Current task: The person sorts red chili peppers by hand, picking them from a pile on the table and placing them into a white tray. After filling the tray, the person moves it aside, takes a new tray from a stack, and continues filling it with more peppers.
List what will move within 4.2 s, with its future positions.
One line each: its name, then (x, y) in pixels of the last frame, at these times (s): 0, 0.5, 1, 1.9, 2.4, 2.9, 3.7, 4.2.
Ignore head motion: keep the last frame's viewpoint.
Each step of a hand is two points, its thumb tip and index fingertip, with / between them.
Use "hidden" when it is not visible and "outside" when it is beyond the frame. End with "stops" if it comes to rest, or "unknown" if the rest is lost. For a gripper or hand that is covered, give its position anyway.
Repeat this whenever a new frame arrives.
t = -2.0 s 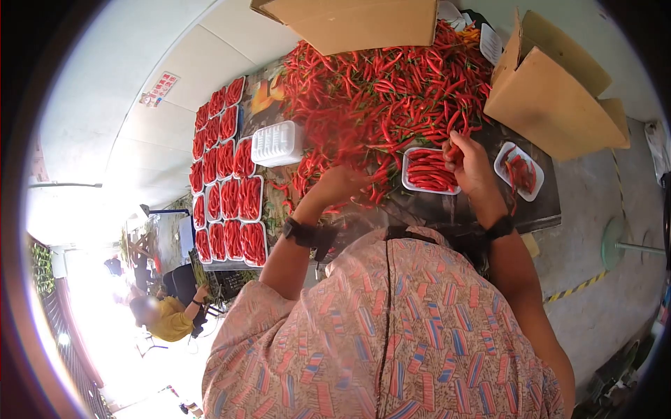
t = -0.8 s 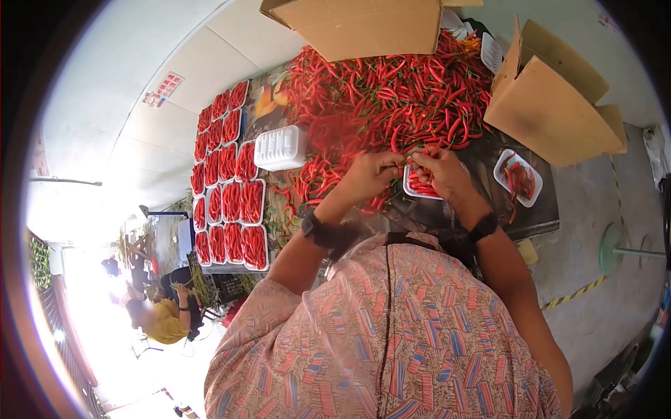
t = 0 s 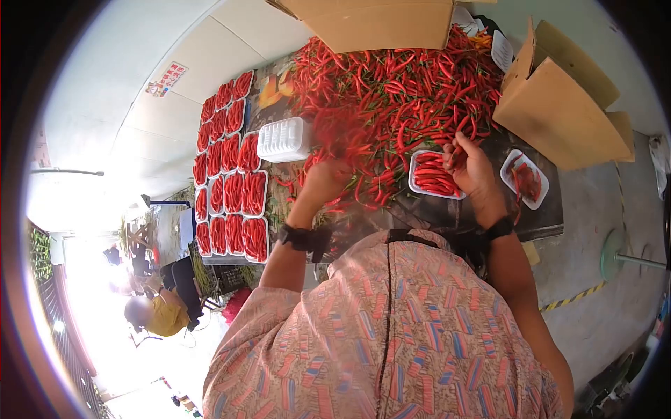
bunch of red chili peppers: (457, 156) (454, 167) (434, 170) (427, 173) (432, 171) (433, 172) (427, 161) (433, 172)
left hand: (347, 174)/(346, 171) (379, 168)/(378, 158) (386, 164)/(387, 160) (407, 157)/(405, 162) (377, 188)/(375, 184) (391, 180)/(390, 172) (390, 166)/(383, 168) (394, 183)/(393, 175)
right hand: (460, 132)/(454, 142) (457, 142)/(452, 151) (429, 158)/(422, 158) (412, 171)/(412, 174) (428, 163)/(425, 166) (428, 161)/(421, 160) (417, 156)/(416, 159) (432, 156)/(425, 156)

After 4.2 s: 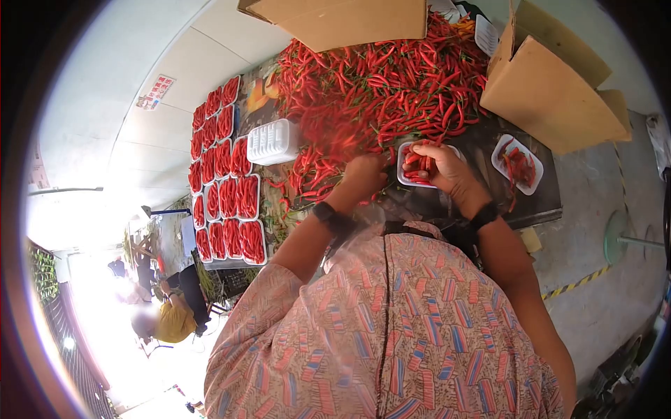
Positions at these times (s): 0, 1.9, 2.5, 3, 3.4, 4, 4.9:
bunch of red chili peppers: hidden hidden hidden hidden (376, 193) (365, 169) (385, 151)
left hand: (383, 177)/(381, 169) (346, 196)/(346, 197) (361, 201)/(362, 191) (361, 189)/(365, 184) (366, 201)/(375, 197) (358, 181)/(360, 183) (307, 190)/(308, 183)

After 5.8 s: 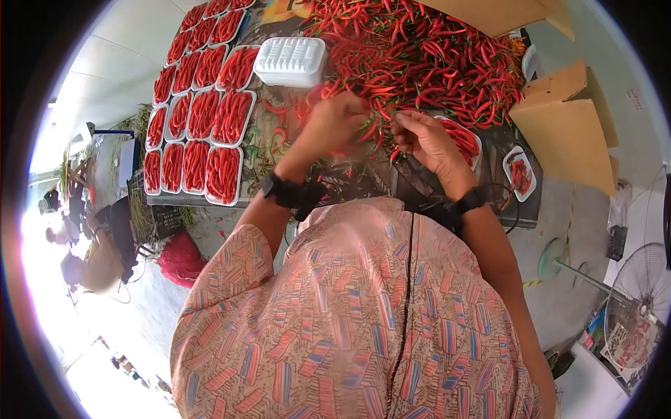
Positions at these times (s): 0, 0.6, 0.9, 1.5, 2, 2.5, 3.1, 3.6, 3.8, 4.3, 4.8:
bunch of red chili peppers: (406, 133) (401, 125) (391, 109) (421, 125) (390, 136) (398, 135) (416, 135) (404, 140) (414, 139) (405, 143) (424, 139)
left hand: (360, 118)/(355, 112) (386, 123)/(385, 125) (371, 113)/(366, 116) (334, 147)/(338, 137) (374, 132)/(378, 122) (380, 134)/(381, 115) (356, 154)/(345, 148) (370, 141)/(372, 136) (343, 164)/(342, 162) (382, 123)/(386, 121) (360, 117)/(366, 103)
right hand: (399, 113)/(394, 115) (402, 102)/(400, 102) (379, 105)/(383, 104) (420, 103)/(421, 119) (383, 120)/(378, 120) (387, 124)/(386, 123) (412, 112)/(416, 127) (404, 109)/(399, 127) (410, 110)/(411, 131) (401, 112)/(389, 123) (422, 112)/(420, 127)

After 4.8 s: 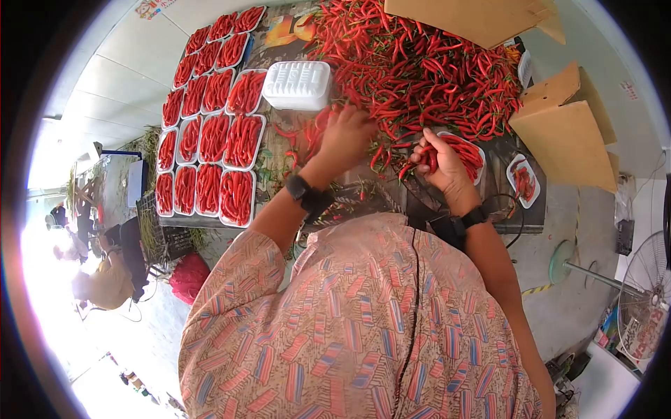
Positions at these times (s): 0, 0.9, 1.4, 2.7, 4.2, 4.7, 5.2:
bunch of red chili peppers: (430, 156) (432, 160) (434, 161) (409, 164) (423, 158) stops
left hand: (367, 138)/(372, 124) (383, 163)/(386, 161) (352, 135)/(353, 130) (390, 143)/(396, 140) (359, 119)/(355, 113) (370, 133)/(372, 124) (380, 117)/(385, 112)
right hand: (426, 130)/(425, 144) (426, 140)/(424, 142) (431, 139)/(425, 141) (396, 148)/(393, 148) (421, 136)/(416, 146) stops

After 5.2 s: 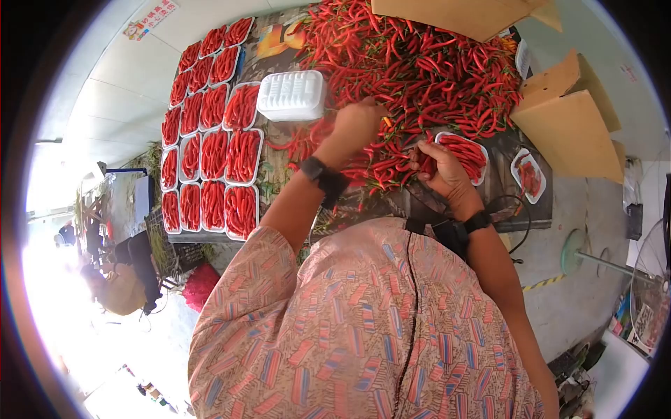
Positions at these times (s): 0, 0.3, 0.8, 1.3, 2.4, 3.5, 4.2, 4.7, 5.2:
bunch of red chili peppers: (427, 163) (430, 165) (424, 145) (439, 147) hidden hidden (457, 168) (453, 172) (455, 175)
left hand: (377, 123)/(382, 117) (382, 122)/(386, 118) (409, 150)/(416, 131) (417, 134)/(424, 113) (354, 135)/(356, 130) (401, 120)/(398, 118) (385, 119)/(384, 113) (386, 107)/(387, 92) (377, 115)/(382, 105)
right hand: (421, 143)/(417, 146) (424, 144)/(421, 152) (412, 142)/(414, 139) (439, 128)/(435, 135) unknown

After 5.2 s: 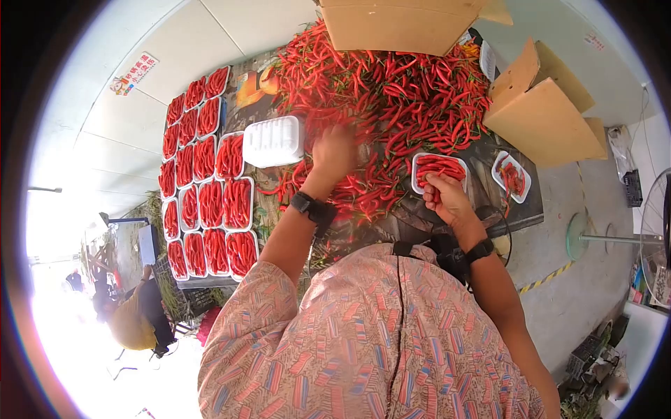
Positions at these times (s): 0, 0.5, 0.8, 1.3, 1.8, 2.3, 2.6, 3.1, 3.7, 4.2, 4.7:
bunch of red chili peppers: (434, 194) (438, 191) (428, 188) (425, 188) (416, 179) (424, 168) (424, 177) (419, 184) (411, 176) (424, 167) (424, 174)
left hand: (353, 150)/(356, 139) (394, 128)/(398, 126) (386, 131)/(391, 129) (392, 136)/(393, 127) (400, 176)/(405, 167) (394, 179)/(401, 179) (337, 130)/(333, 130) (340, 143)/(334, 139) (398, 178)/(402, 161) (389, 160)/(390, 142) (373, 144)/(361, 131)
right hand: (428, 175)/(427, 178) (433, 172)/(430, 176) (422, 171)/(421, 176) (419, 170)/(418, 174) (410, 165)/(410, 162) (417, 159)/(418, 157) (428, 163)/(420, 165) (412, 168)/(411, 168) (402, 171)/(404, 166) (406, 164)/(410, 161) (427, 161)/(417, 162)

